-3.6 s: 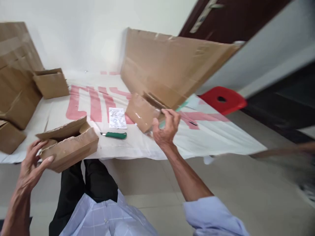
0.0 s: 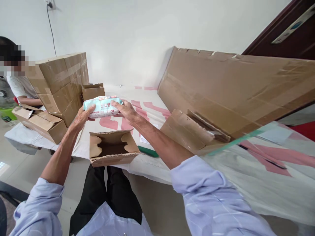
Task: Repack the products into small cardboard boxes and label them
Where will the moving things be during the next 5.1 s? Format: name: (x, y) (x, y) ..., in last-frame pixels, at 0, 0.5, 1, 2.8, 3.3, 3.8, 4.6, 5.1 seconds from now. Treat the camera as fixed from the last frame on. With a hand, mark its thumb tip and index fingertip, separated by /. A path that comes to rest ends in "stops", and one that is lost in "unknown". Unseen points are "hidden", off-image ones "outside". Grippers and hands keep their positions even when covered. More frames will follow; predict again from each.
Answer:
small cardboard box: (112, 149) (112, 149) (114, 147) (91, 99) stops
pack of wet wipes: (102, 107) (112, 99) (97, 116) hidden hidden hidden hidden hidden
small cardboard box with purple product: (192, 133) (192, 133) (192, 133) (196, 129) (199, 128) (133, 134) (114, 148) (113, 143)
left hand: (95, 105)/(96, 106) (105, 106)/(92, 90) (95, 118)/(90, 113) (110, 114)/(103, 111) (113, 133)/(109, 129) (99, 125)/(100, 117) (102, 160)/(100, 130) (103, 150)/(100, 130)
right hand: (109, 101)/(110, 103) (123, 99)/(122, 91) (126, 138)/(126, 135) (198, 140)/(242, 134) (200, 138)/(246, 127) (144, 147)/(160, 124) (138, 160)/(135, 135) (143, 160)/(137, 149)

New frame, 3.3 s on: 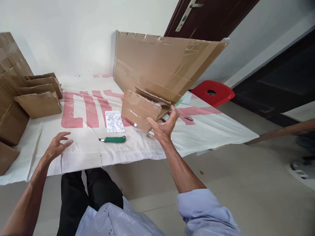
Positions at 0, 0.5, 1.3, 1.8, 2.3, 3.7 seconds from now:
small cardboard box with purple product: (145, 111) (93, 136) (76, 159) (75, 153) (72, 157) (72, 151)
left hand: (75, 140)/(71, 135) (45, 144)/(48, 130) (65, 182)/(55, 144) (63, 169)/(57, 143) (57, 180)/(56, 162) (45, 157)/(52, 157)
right hand: (148, 119)/(171, 103) (106, 147)/(115, 119) (105, 162)/(95, 138) (108, 163)/(97, 157) (101, 150)/(96, 153) (136, 117)/(139, 119)

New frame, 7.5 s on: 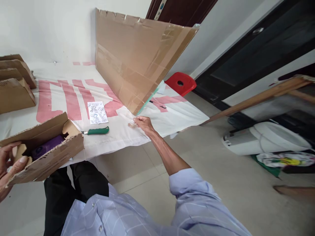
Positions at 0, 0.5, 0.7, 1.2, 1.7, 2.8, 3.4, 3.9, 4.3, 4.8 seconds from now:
crumpled scrap of packing tape: (132, 125) (133, 125) (132, 125) (111, 149) (96, 204) outside outside outside outside outside
right hand: (132, 117)/(136, 122) (132, 122)/(135, 124) (133, 122)/(135, 123) (114, 144)/(115, 145) (104, 190)/(104, 188) outside outside outside outside outside

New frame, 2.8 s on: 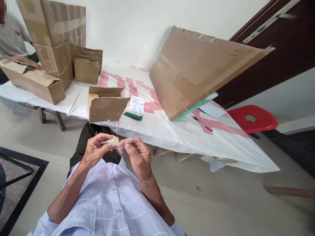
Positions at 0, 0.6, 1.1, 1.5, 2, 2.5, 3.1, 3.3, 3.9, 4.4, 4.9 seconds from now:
crumpled scrap of packing tape: (114, 142) (110, 144) (114, 144) (114, 148) (113, 147) (115, 149) stops
left hand: (115, 145)/(113, 139) (111, 146)/(110, 138) (116, 146)/(114, 141) (114, 153)/(117, 142) (116, 150)/(113, 143) (118, 149)/(117, 146) (119, 155)/(118, 143) (120, 154)/(117, 144) (117, 146)/(116, 141) (122, 154)/(118, 142) (122, 154)/(120, 146)
right hand: (128, 142)/(126, 145) (124, 146)/(120, 147) (123, 152)/(122, 155) (125, 149)/(123, 151) (125, 149)/(121, 150) (122, 148)/(119, 149) (127, 144)/(124, 146) (126, 145)/(123, 147) (122, 147)/(121, 148) stops

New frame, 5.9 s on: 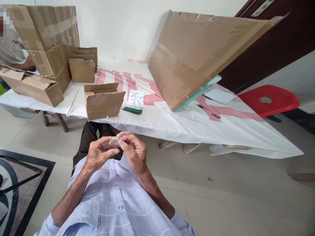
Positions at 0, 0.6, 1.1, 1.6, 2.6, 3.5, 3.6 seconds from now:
left hand: (121, 150)/(117, 142) (116, 146)/(114, 146) (115, 144)/(118, 138) (113, 144)/(120, 137) (117, 147)/(126, 143) (115, 147)/(121, 146) (116, 147)/(121, 147)

